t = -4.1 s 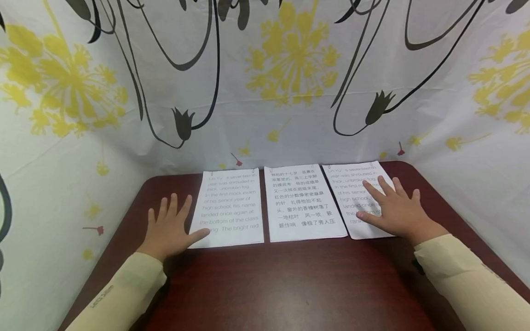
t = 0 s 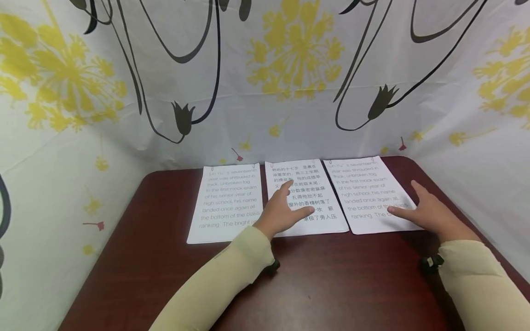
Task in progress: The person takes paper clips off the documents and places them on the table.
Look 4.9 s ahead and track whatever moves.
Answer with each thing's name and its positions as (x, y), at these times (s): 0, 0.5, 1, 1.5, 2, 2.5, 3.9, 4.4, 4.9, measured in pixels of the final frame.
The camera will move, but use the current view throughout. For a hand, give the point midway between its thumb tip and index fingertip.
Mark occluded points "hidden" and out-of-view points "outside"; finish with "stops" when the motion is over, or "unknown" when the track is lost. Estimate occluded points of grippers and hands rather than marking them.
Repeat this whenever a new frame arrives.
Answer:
left hand: (307, 193) (331, 195) (345, 196) (354, 197) (358, 198) (360, 199) (354, 200) stops
right hand: (408, 196) (412, 196) (411, 198) (410, 198) (411, 198) (411, 198) (410, 194) (415, 191) (424, 194)

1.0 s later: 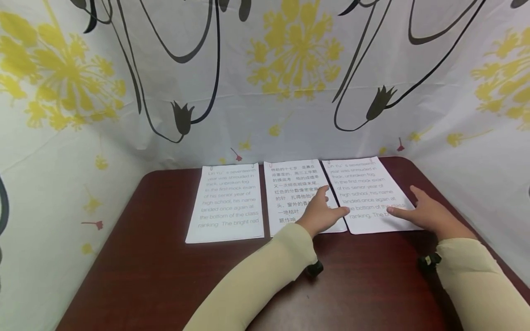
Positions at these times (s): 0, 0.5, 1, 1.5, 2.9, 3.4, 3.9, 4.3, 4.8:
pink paper clip: (372, 160) (372, 160) (372, 160) (372, 160) (367, 161) (369, 162) (368, 159) (370, 154) (373, 148)
left hand: (343, 196) (352, 196) (356, 198) (358, 199) (352, 200) (353, 199) (352, 200) (353, 197) (350, 193)
right hand: (408, 198) (408, 198) (409, 199) (409, 199) (408, 195) (412, 191) (422, 194) (424, 193) (427, 192)

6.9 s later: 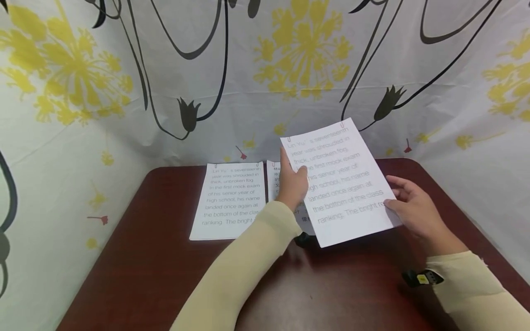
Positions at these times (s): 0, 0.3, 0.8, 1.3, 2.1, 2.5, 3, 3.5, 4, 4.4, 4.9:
clipped English document: (336, 181) (328, 180) (317, 178) (303, 182) (299, 194) (295, 199) (293, 201) stops
pink paper clip: (343, 126) (335, 124) (327, 120) (316, 124) (324, 133) (324, 140) (323, 142) (322, 144) stops
left hand: (296, 154) (287, 151) (274, 146) (262, 145) (259, 158) (256, 164) (255, 167) stops
right hand: (390, 188) (381, 189) (369, 191) (353, 193) (346, 194) (345, 193) (343, 188) (341, 177) (339, 163) (339, 153) (333, 145)

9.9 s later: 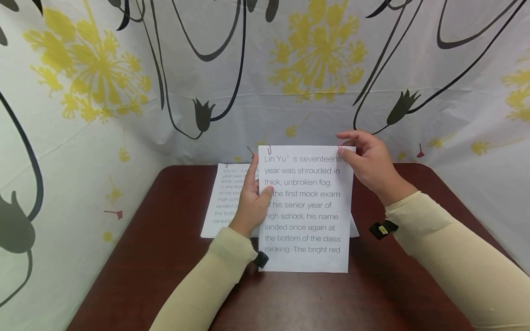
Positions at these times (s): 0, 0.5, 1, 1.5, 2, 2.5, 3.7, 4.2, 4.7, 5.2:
pink paper clip: (341, 145) (341, 144) (342, 143) (343, 142) (343, 142) (344, 141) (358, 147) (363, 157) (365, 166) (368, 173)
right hand: (342, 143) (343, 142) (344, 141) (344, 140) (344, 140) (346, 139) (359, 146) (364, 156) (368, 165) (369, 173)

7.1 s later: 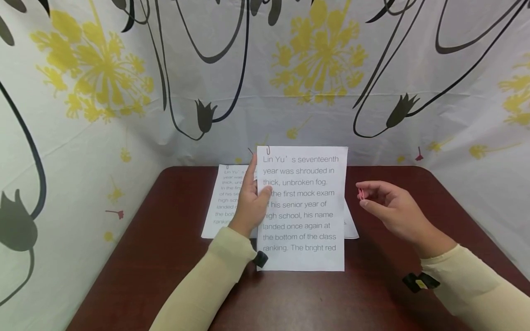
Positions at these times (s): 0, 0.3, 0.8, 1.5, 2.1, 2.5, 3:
pink paper clip: (362, 195) (362, 196) (360, 202) (356, 210) (360, 215) (362, 220) (364, 224)
right hand: (363, 194) (364, 196) (361, 202) (357, 211) (361, 215) (363, 220) (364, 225)

